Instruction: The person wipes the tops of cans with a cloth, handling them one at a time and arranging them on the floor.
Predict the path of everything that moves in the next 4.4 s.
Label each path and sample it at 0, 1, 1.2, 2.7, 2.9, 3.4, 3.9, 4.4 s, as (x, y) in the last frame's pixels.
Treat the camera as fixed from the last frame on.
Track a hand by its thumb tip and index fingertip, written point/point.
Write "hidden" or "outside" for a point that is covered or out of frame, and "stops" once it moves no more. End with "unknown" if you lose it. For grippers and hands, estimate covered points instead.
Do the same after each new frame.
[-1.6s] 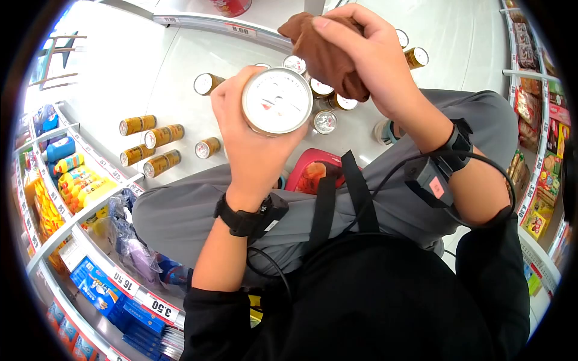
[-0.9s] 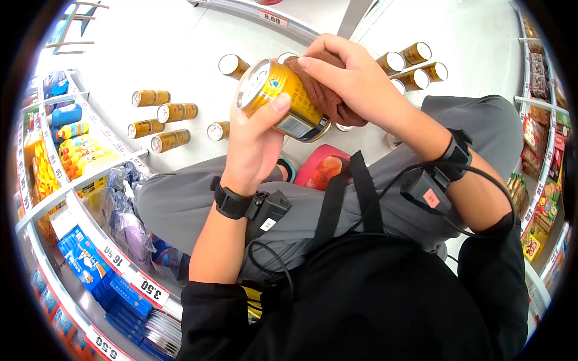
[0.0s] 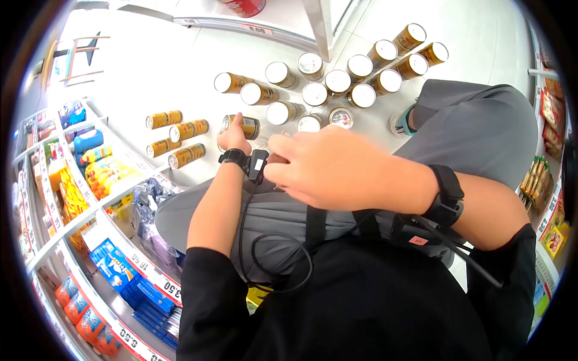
gold drink can: (241, 127) (255, 123) stops
gold drink can: (228, 144) (228, 144) (228, 144) (198, 120) (179, 106) (258, 91) (251, 142) (253, 138)
brown cloth: hidden (283, 169) (281, 170) hidden hidden (294, 65) (260, 106) (276, 104)
left hand: (242, 111)/(230, 121) (264, 119)/(247, 117) (248, 113)/(239, 115) (198, 113)/(197, 114) (162, 111)/(174, 106) (240, 113)/(271, 87) (215, 122)/(271, 101) (255, 155)/(268, 85)
right hand: (293, 180)/(291, 170) (309, 185)/(305, 179) (307, 186)/(304, 180) (297, 178)/(300, 175) (289, 169)/(289, 159) (282, 53)/(287, 41) (274, 150)/(272, 135) (284, 99)/(281, 90)

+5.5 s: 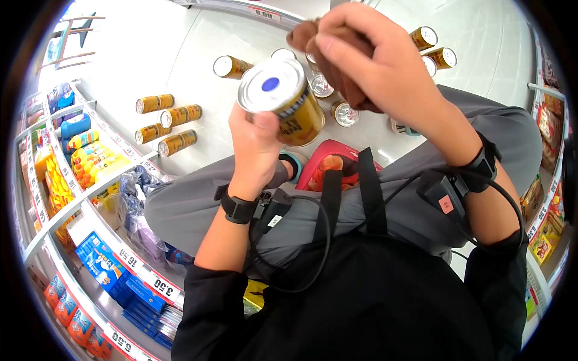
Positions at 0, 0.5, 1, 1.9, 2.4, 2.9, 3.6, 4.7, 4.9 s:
gold drink can: (283, 101) (262, 141) (259, 130) (272, 125) (265, 126) (263, 124) (259, 132) (268, 121) (246, 104)
brown cloth: (336, 65) (270, 85) (292, 88) (297, 100) (301, 102) (312, 84) (270, 104) (287, 95) (308, 92)
left hand: (241, 100)/(277, 69) (208, 93)/(274, 65) (212, 96)/(271, 71) (250, 100)/(282, 84) (241, 105)/(276, 85) (239, 106)/(274, 89) (254, 97)/(282, 83) (251, 90)/(281, 80) (205, 86)/(231, 80)
right hand: (328, 36)/(328, 30) (290, 99)/(285, 83) (286, 85)/(287, 69) (292, 104)/(293, 83) (289, 100)/(286, 84) (298, 68)/(303, 53) (279, 121)/(276, 114) (298, 120)/(298, 114) (306, 102)/(309, 95)

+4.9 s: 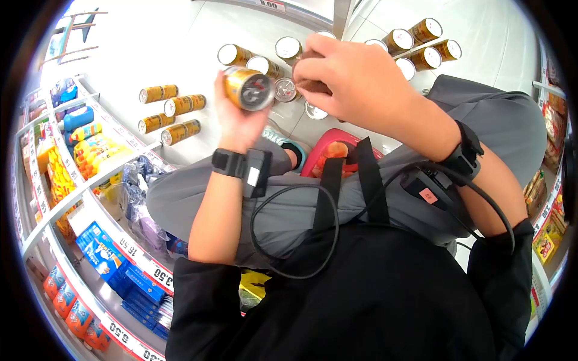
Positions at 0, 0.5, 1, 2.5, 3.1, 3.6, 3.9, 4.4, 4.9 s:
gold drink can: (248, 89) (243, 102) (250, 100) (259, 101) (257, 93) (248, 93) stops
gold drink can: (178, 106) (178, 106) (178, 106) (178, 106) (178, 106) (178, 106) (178, 106) (179, 106) (204, 98)
gold drink can: (198, 102) (198, 102) (198, 102) (198, 102) (198, 102) (198, 102) (198, 102) (198, 103) (223, 96)
brown cloth: (309, 74) (370, 39) (352, 43) (343, 63) (333, 62) (331, 72) (343, 72) stops
left hand: (208, 74)/(234, 68) (237, 89)/(243, 92) (256, 105)/(238, 91) (247, 79)/(258, 86) (241, 74)/(255, 80) (185, 80)/(180, 84) (148, 87)/(145, 89) (183, 105)/(171, 98) (214, 98)/(201, 93)
right hand: (307, 84)/(309, 77) (366, 55)/(373, 45) (360, 89)/(365, 57) (348, 95)/(354, 73) (335, 81)/(349, 76) (338, 87)/(339, 77) (346, 81)/(346, 73) (340, 71)/(341, 63) (340, 85)/(341, 74)

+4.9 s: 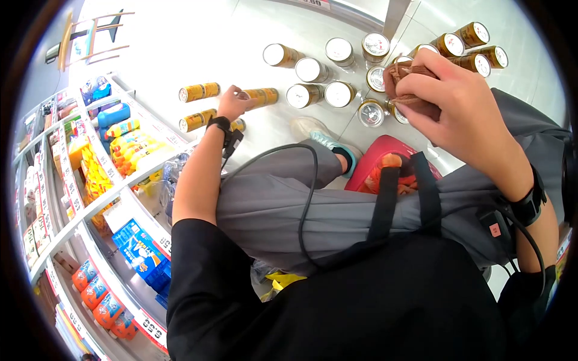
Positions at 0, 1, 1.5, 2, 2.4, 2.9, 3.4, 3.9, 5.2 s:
gold drink can: (250, 99) (324, 57) (385, 86) (372, 103) (387, 123) (375, 126) (386, 108) (383, 106) (347, 78)
brown cloth: (411, 88) (438, 78) (424, 65) (419, 127) (421, 65) (391, 81) (412, 70) (441, 77) (413, 100)
left hand: (260, 99)/(245, 92) (240, 70)/(288, 46) (369, 84)/(355, 60) (406, 146)/(343, 54) (410, 143)/(370, 66) (401, 124)/(382, 72) (408, 124)/(368, 60) (404, 128)/(365, 61) (371, 86)/(316, 45)
right hand: (408, 105)/(411, 95) (424, 80)/(427, 60) (421, 35)/(409, 32) (387, 71)/(368, 81) (433, 16)/(409, 17) (395, 118)/(393, 104) (410, 85)/(412, 74) (431, 62)/(431, 52) (422, 109)/(428, 109)

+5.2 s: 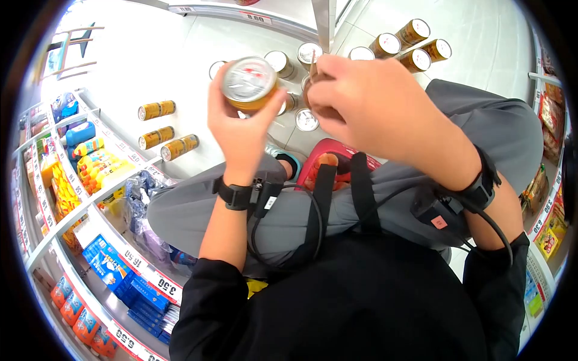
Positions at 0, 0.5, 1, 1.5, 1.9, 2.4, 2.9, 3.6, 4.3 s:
gold drink can: (249, 85) (217, 57) (242, 49) (258, 53) (260, 57) (259, 61) (253, 63) stops
gold drink can: (222, 110) (222, 110) (222, 110) (222, 110) (222, 110) (222, 110) (222, 110) (224, 108) (146, 83)
brown cloth: (318, 95) (317, 126) (318, 100) (312, 94) (318, 92) (318, 92) (304, 101) (321, 110) (296, 87)
left hand: (283, 89)/(236, 60) (236, 52)/(210, 36) (250, 55)/(236, 37) (260, 55)/(249, 45) (255, 53)/(251, 48) (257, 56)/(252, 51) (226, 37)/(224, 34) (232, 112)/(220, 100) (125, 120)/(143, 87)
right hand: (329, 102)/(335, 101) (330, 142)/(338, 138) (326, 115)/(335, 112) (324, 113)/(331, 107) (329, 111)/(336, 105) (332, 117)/(337, 106) (324, 127)/(326, 114) (326, 121)/(331, 117) (310, 97)/(306, 84)

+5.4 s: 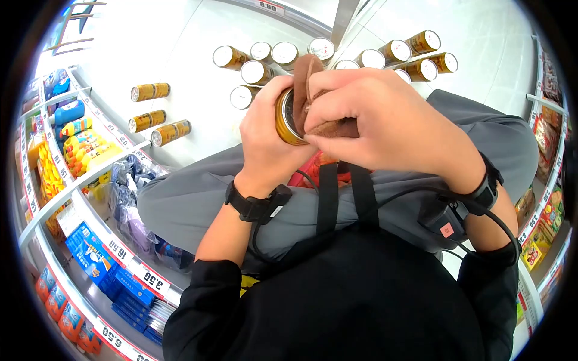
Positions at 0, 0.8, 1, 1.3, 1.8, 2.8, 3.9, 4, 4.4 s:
gold drink can: (289, 116) (295, 112) (296, 110) (289, 110) (291, 115) (278, 107) (301, 97) (309, 98) (315, 81)
brown cloth: (321, 101) (319, 90) (359, 63) (330, 85) (357, 86) (334, 100) (368, 73) (360, 77) (353, 84)
left hand: (328, 121)/(291, 73) (320, 123)/(284, 63) (327, 128)/(278, 58) (328, 129)/(279, 63) (329, 125)/(285, 73) (316, 116)/(271, 68) (318, 104)/(292, 60) (324, 99)/(296, 56) (319, 89)/(304, 41)
right hand: (331, 133)/(341, 130) (338, 113)/(337, 110) (344, 68)/(346, 54) (320, 100)/(321, 87) (336, 71)/(337, 64) (347, 99)/(310, 59) (343, 49)/(347, 39) (332, 68)/(335, 53) (343, 91)/(329, 61)

